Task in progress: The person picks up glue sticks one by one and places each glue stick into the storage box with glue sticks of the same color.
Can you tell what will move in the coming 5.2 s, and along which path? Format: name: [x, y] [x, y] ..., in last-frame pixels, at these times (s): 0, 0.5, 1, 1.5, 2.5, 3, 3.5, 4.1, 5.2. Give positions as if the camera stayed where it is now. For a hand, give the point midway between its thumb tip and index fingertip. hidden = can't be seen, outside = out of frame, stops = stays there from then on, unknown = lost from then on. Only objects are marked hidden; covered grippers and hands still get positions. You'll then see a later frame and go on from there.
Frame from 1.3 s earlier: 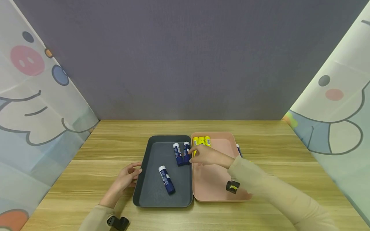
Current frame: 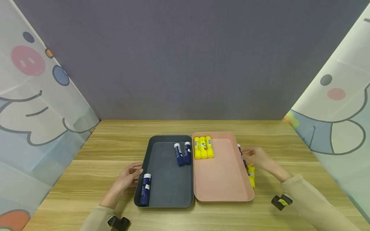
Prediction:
yellow glue stick: [251, 175] [251, 175] [251, 175] [251, 175] [252, 175] [253, 175] [255, 174] [256, 167] [240, 151]
right hand: [243, 157] [255, 161] [260, 165] [258, 170] [255, 172] [256, 172] [259, 171] [260, 162] [241, 146]

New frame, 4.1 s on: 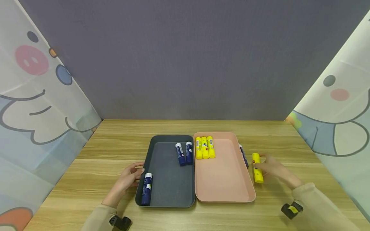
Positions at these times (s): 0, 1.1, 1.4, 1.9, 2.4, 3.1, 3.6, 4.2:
yellow glue stick: [257, 168] [241, 151] [236, 148] [229, 146] [223, 145] [221, 147] stops
right hand: [261, 163] [243, 147] [237, 143] [229, 140] [223, 140] stops

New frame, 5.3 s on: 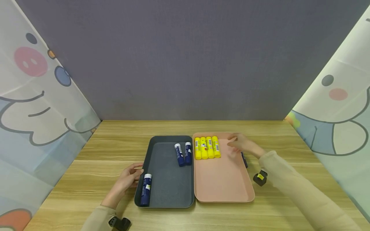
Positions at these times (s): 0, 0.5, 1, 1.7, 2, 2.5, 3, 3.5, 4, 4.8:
right hand: [229, 143] [237, 143] [244, 145] [246, 150] [245, 152] [244, 152] [245, 154] [245, 154] [246, 154] [248, 147]

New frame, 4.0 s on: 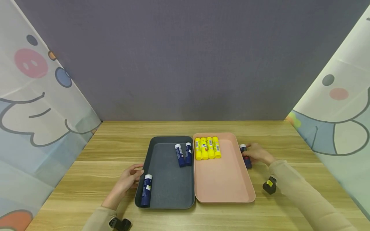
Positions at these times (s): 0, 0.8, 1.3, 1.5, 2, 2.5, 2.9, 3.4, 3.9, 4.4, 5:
blue glue stick: [246, 157] [247, 151] [243, 147] [239, 145] [228, 143] [216, 143] [205, 146] [196, 147] [186, 151] [177, 155] [169, 162]
right hand: [247, 154] [248, 147] [244, 142] [239, 140] [227, 138] [215, 139] [204, 142] [193, 144] [183, 147] [173, 151] [164, 161]

